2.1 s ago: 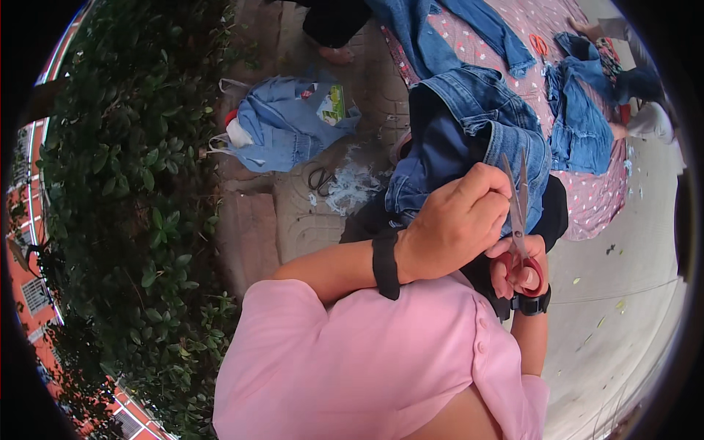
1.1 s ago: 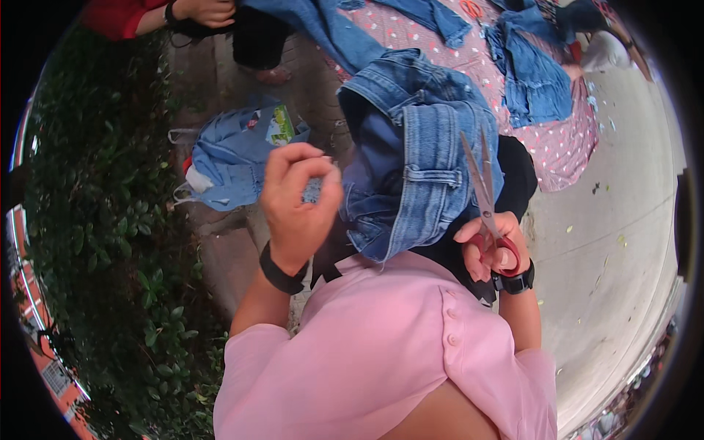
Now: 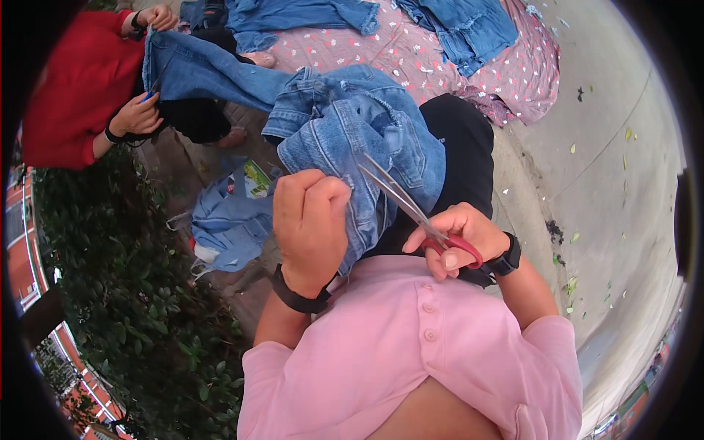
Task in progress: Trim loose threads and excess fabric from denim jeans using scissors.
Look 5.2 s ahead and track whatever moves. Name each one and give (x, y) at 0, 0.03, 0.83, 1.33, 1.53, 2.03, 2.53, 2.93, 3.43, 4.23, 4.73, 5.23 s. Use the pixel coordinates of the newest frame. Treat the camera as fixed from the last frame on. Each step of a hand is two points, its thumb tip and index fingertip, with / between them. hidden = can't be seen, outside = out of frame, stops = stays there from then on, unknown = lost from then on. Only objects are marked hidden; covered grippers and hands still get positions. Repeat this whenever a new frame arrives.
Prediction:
red-handled scissors: (425, 223) (426, 226) (425, 237) (425, 238) (424, 237) (415, 238) (402, 220) (414, 227) (420, 232) (413, 239) (388, 225) (407, 214)
left hand: (337, 188)/(338, 185) (336, 189)/(337, 186) (342, 196)/(336, 189) (335, 190)/(334, 189) (334, 192)/(332, 191) (328, 193)/(327, 194) (326, 194)/(324, 195) (335, 197)/(326, 188) (334, 196)/(330, 189) unknown
right hand: (439, 263)/(413, 249) (440, 265)/(414, 250) (441, 278)/(416, 264) (443, 278)/(419, 263) (439, 279)/(418, 263) (431, 282)/(410, 264) (412, 263)/(392, 249) (427, 271)/(405, 254) (433, 275)/(409, 258) (430, 282)/(407, 265) (399, 264)/(382, 252) (416, 254)/(396, 242)

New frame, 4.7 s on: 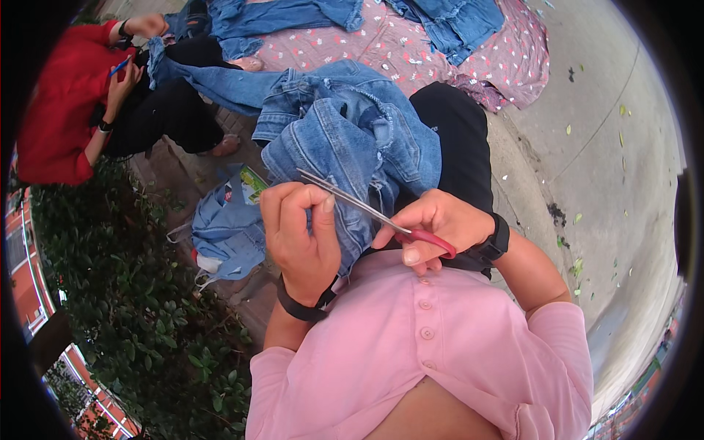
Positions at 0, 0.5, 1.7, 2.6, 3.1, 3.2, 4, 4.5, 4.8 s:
red-handled scissors: (387, 221) (406, 208) (406, 202) (377, 147) (386, 136) (389, 136) (384, 151) (385, 152) (385, 141)
blue denim jeans: (349, 143) (342, 151) (334, 152) (334, 141) (330, 144) (328, 145) (333, 142) stops
left hand: (325, 198)/(322, 195) (266, 204)/(264, 206) (326, 205)/(313, 192) (339, 214)/(339, 210) (333, 211)/(318, 201) (331, 208)/(315, 199) (326, 209)/(312, 202) (311, 189)/(325, 198) (307, 187)/(318, 197)
right hand: (402, 260)/(383, 248) (419, 248)/(397, 237) (414, 257)/(390, 227) (346, 185)/(352, 178) (351, 181)/(353, 147) (351, 182)/(354, 146) (344, 190)/(349, 163) (349, 193)/(353, 165) (355, 186)/(357, 156)

